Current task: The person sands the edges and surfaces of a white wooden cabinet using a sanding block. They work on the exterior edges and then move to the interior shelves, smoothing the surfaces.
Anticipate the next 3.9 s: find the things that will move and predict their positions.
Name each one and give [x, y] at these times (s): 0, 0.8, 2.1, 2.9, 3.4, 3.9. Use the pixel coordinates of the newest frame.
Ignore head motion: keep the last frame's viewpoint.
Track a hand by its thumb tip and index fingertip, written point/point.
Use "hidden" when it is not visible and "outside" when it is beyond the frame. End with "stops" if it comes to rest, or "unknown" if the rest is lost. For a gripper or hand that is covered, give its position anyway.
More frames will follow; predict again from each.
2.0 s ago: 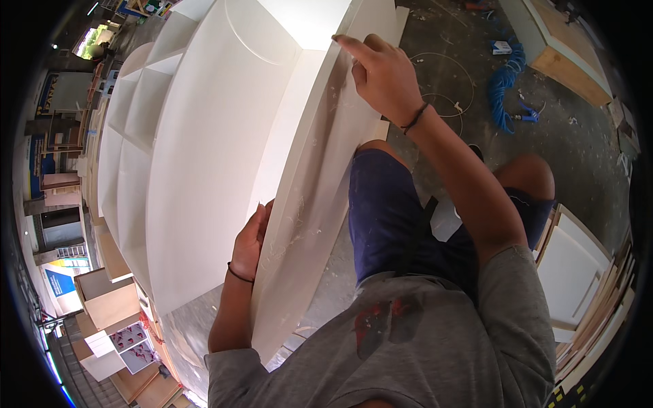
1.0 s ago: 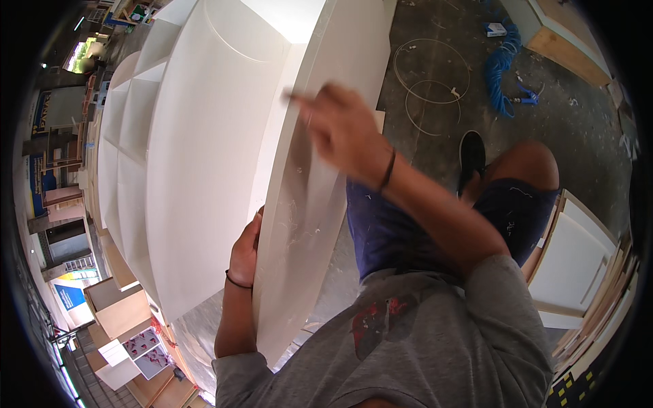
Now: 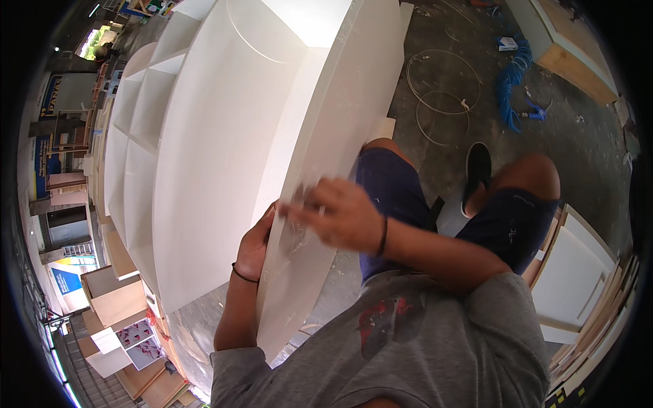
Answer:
small flat metal scraper blade: [293, 207] [292, 194] [322, 88] [462, 184] [408, 16] [347, 69]
left hand: [270, 213]/[292, 199] [271, 212]/[294, 199] [266, 214]/[281, 195] [359, 18]/[344, 22] [279, 229]/[267, 216] [280, 242]/[269, 234]
right hand: [314, 211]/[280, 203] [313, 207]/[279, 194] [343, 101]/[310, 81] [468, 193]/[456, 165] [416, 26]/[400, 7] [358, 74]/[336, 61]

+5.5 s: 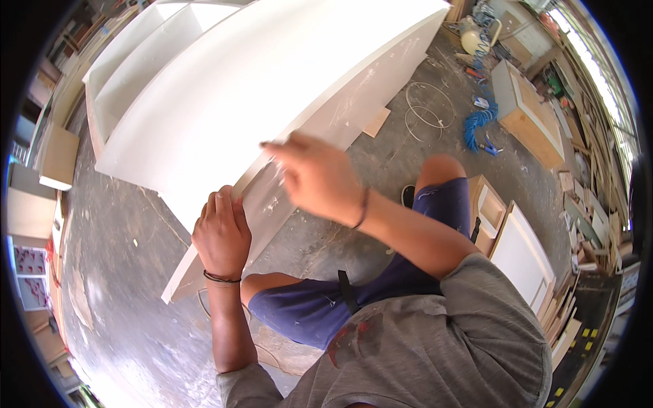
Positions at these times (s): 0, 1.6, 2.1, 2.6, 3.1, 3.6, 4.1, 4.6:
small flat metal scraper blade: [273, 155] [401, 38] [291, 108] [282, 128] [388, 47] [402, 40] [391, 53] [335, 87]
left hand: [234, 198]/[227, 191] [230, 198]/[210, 216] [229, 196]/[210, 215] [232, 193]/[213, 208] stops
right hand: [291, 162]/[268, 142] [395, 50]/[388, 30] [309, 120]/[293, 99] [304, 135]/[288, 113] [386, 58]/[383, 39] [398, 50]/[397, 35] [389, 61]/[389, 43] [348, 97]/[339, 75]

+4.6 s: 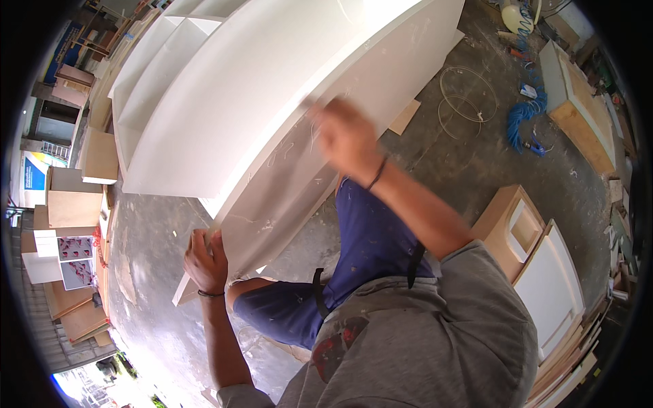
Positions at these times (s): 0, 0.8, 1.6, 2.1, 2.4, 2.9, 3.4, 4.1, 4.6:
small flat metal scraper blade: [311, 109] [311, 106] [335, 95] [350, 67] [321, 96] [369, 47] [361, 54] [296, 37] [289, 53]
left hand: [215, 228]/[209, 236] [220, 226]/[211, 232] [220, 227]/[211, 233] [219, 229]/[211, 232] [220, 228]/[212, 231] [221, 228]/[212, 231] [221, 228]/[214, 231] [188, 292]/[180, 285] [198, 294]/[189, 293]
right hand: [332, 116]/[312, 96] [314, 130]/[298, 103] [334, 119]/[320, 89] [355, 88]/[341, 59] [337, 113]/[311, 96] [384, 60]/[357, 42] [370, 75]/[345, 50] [288, 49]/[283, 25] [289, 61]/[287, 44]

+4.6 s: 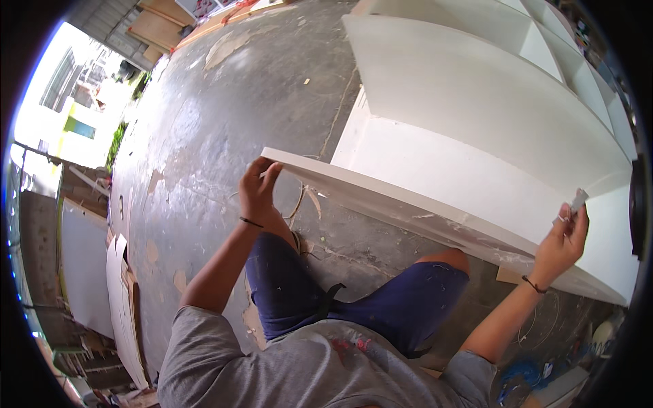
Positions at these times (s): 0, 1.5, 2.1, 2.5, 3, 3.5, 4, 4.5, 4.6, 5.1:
small flat metal scraper blade: [575, 205] [510, 174] [559, 296] [571, 271] [356, 179] [549, 248] [563, 251] [364, 185] [467, 193] [341, 174]
left hand: [282, 164]/[275, 150] [285, 171]/[293, 149] [280, 150]/[287, 143] [274, 144]/[282, 143] [279, 152]/[285, 143] [285, 150]/[288, 140] stops
right hand: [570, 207]/[581, 199] [494, 174]/[510, 165] [552, 281]/[566, 280] [561, 276]/[578, 265] [368, 203]/[372, 178] [534, 255]/[553, 237] [543, 260]/[563, 241] [388, 201]/[389, 173] [460, 219]/[477, 194] [355, 187]/[355, 164]

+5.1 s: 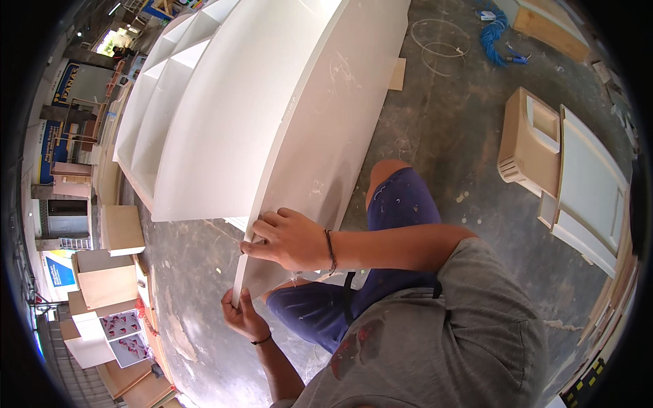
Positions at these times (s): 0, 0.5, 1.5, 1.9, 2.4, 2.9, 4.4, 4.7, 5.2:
small flat metal scraper blade: [251, 243] [268, 154] [325, 59] [286, 130] [295, 121] [268, 186] [301, 120] [304, 103] [289, 124]
left hand: [240, 290]/[237, 289] [244, 289]/[238, 289] [245, 285]/[241, 286] [245, 285]/[241, 286] [246, 285]/[242, 286] [247, 284]/[243, 286] [250, 281]/[246, 282] [253, 280]/[248, 282] [252, 283]/[251, 278]
right hand: [266, 232]/[241, 230] [289, 163]/[263, 154] [326, 76]/[320, 61] [300, 139]/[277, 128] [311, 128]/[290, 116] [289, 185]/[262, 175] [310, 133]/[296, 116] [311, 119]/[295, 103] [302, 137]/[276, 120]

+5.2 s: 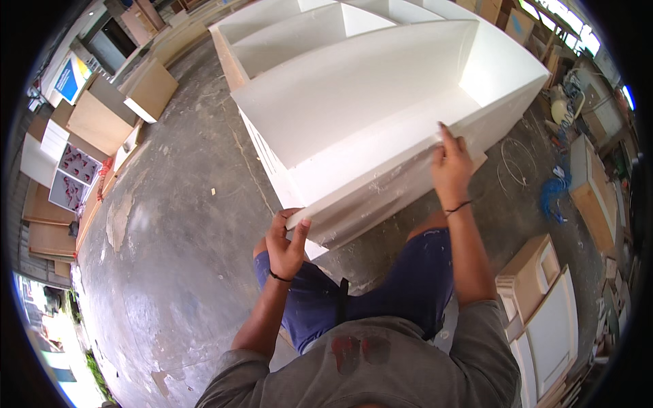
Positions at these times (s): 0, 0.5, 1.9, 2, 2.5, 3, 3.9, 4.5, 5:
small flat metal scraper blade: [441, 136] [452, 134] [315, 203] [286, 231] [369, 170] [436, 141] [343, 194] [439, 141] [443, 137]
left hand: [307, 219]/[303, 215] [308, 225]/[302, 212] [244, 222]/[290, 211] [243, 222]/[291, 212] [250, 223]/[287, 209] [243, 221]/[289, 208] [275, 221]/[290, 210] stops
right hand: [438, 151]/[437, 126] [449, 148]/[445, 125] [328, 218]/[318, 195] [294, 248]/[282, 231] [367, 192]/[364, 163] [433, 157]/[434, 131] [360, 202]/[349, 180] [432, 155]/[437, 132] [440, 152]/[444, 129]

